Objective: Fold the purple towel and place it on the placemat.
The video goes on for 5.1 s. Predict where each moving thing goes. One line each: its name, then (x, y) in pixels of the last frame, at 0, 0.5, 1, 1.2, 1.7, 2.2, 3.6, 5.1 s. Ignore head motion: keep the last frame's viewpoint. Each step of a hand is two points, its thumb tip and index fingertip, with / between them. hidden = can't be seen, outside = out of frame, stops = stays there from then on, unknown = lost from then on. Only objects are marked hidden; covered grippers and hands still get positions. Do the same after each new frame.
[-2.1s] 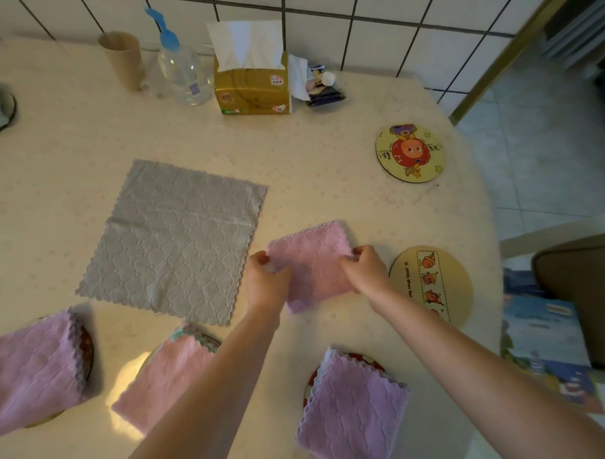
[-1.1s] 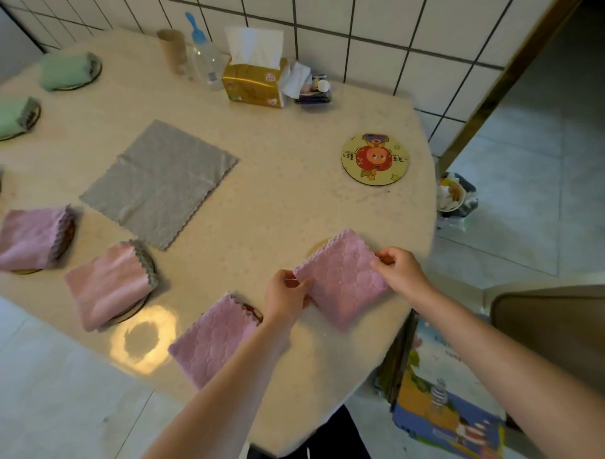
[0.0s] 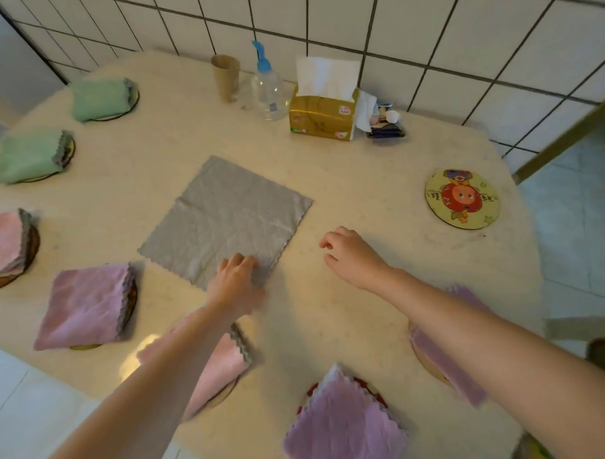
purple towel with gray back: (227, 223) (225, 222) (280, 223) (308, 247) (315, 255) (315, 240) (312, 236) (291, 277)
left hand: (261, 286)/(256, 265) (244, 264)/(242, 261) (242, 268)/(243, 261) (290, 289)/(288, 291) (246, 296)/(253, 293) (249, 218)/(255, 222) (308, 279)/(290, 245) (259, 277)/(258, 288)
right hand: (328, 251)/(322, 243) (261, 279)/(256, 263) (333, 243)/(331, 236) (364, 290)/(364, 283) (386, 305)/(385, 301) (374, 214)/(375, 217) (379, 263)/(366, 260) (314, 251)/(323, 254)

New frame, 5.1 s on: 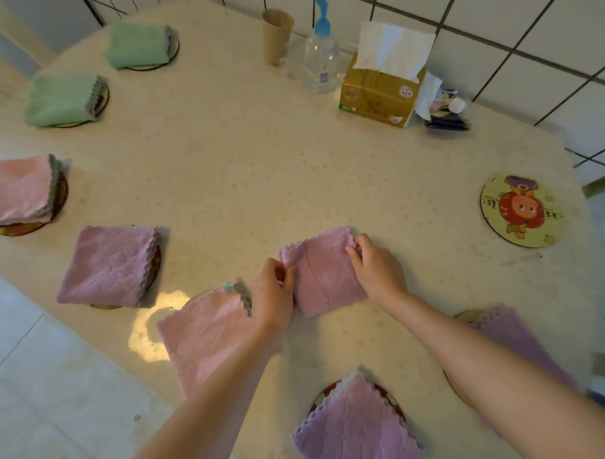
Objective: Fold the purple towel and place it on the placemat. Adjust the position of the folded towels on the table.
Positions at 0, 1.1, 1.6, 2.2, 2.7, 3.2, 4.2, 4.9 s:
purple towel: (520, 358) (520, 358) (520, 358) (520, 358) (520, 358) (507, 379) (505, 367) (500, 361)
purple towel with gray back: (323, 271) (322, 272) (377, 281) (565, 232) (530, 206) (512, 206) (500, 206) (506, 206)
left hand: (289, 266)/(287, 277) (302, 283)/(276, 243) (341, 270)/(340, 273) (511, 217)/(509, 222) (488, 237)/(474, 219) (554, 367)/(558, 360) (523, 332)/(499, 300) (507, 339)/(485, 334)
right hand: (351, 246)/(359, 251) (356, 270)/(373, 257) (404, 262)/(404, 257) (588, 205)/(583, 201) (570, 205)/(569, 195) (563, 192)/(571, 173) (550, 197)/(547, 204) (547, 211)/(549, 210)

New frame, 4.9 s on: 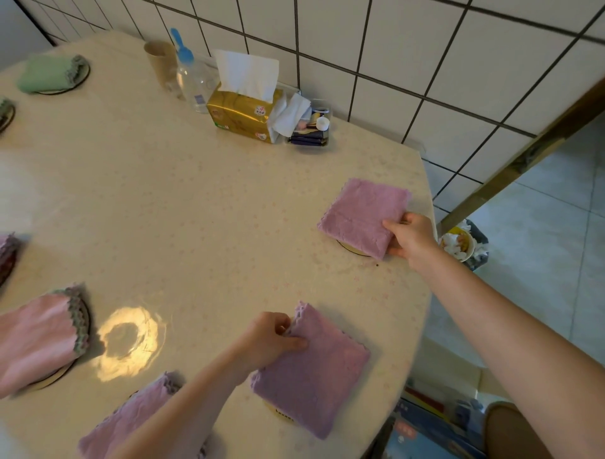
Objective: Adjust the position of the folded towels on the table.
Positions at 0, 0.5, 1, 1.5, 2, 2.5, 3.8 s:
purple towel: (310, 369) (305, 363) (313, 355) stops
purple towel with gray back: (365, 218) (370, 219) (383, 213) stops
purple towel: (132, 418) (132, 418) (132, 418) (153, 447) (175, 430) (197, 420) (279, 426)
pink towel: (40, 339) (40, 339) (40, 339) (51, 333) (44, 337) (29, 359) outside
left hand: (307, 345)/(286, 340) (277, 336)/(266, 323) (106, 360)/(103, 359) outside (10, 358)/(0, 367) (24, 397)/(27, 387) outside
right hand: (382, 222)/(384, 220) (391, 245)/(396, 248) (285, 344)/(283, 339) outside outside outside/(182, 436) outside

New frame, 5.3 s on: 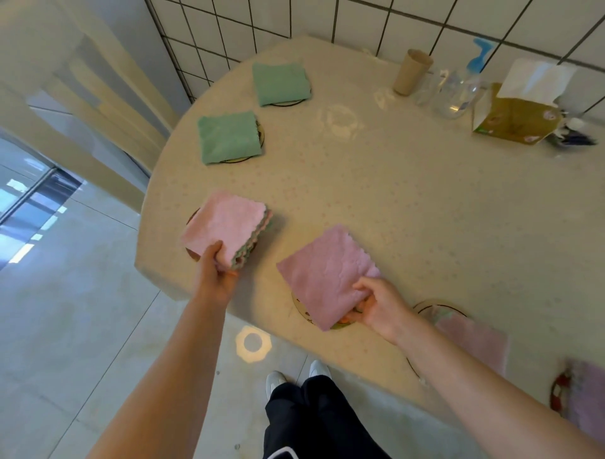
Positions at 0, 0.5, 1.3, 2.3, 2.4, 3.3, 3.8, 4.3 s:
purple towel: (329, 276) (335, 288) (336, 289) (328, 230) stops
pink towel: (227, 228) (222, 239) (223, 246) (252, 273) stops
left hand: (222, 245)/(225, 238) (222, 256)/(212, 253) (202, 255)/(177, 259) (209, 97)/(210, 97) (222, 92)/(223, 93) (266, 87)/(264, 85) (254, 82)/(259, 76) (259, 80)/(259, 74)
right hand: (352, 291)/(345, 282) (356, 290)/(347, 280) (368, 286)/(379, 293) (249, 127)/(256, 129) (249, 127)/(256, 130) (235, 124)/(244, 126) (245, 136)/(251, 129) (245, 139)/(250, 139)

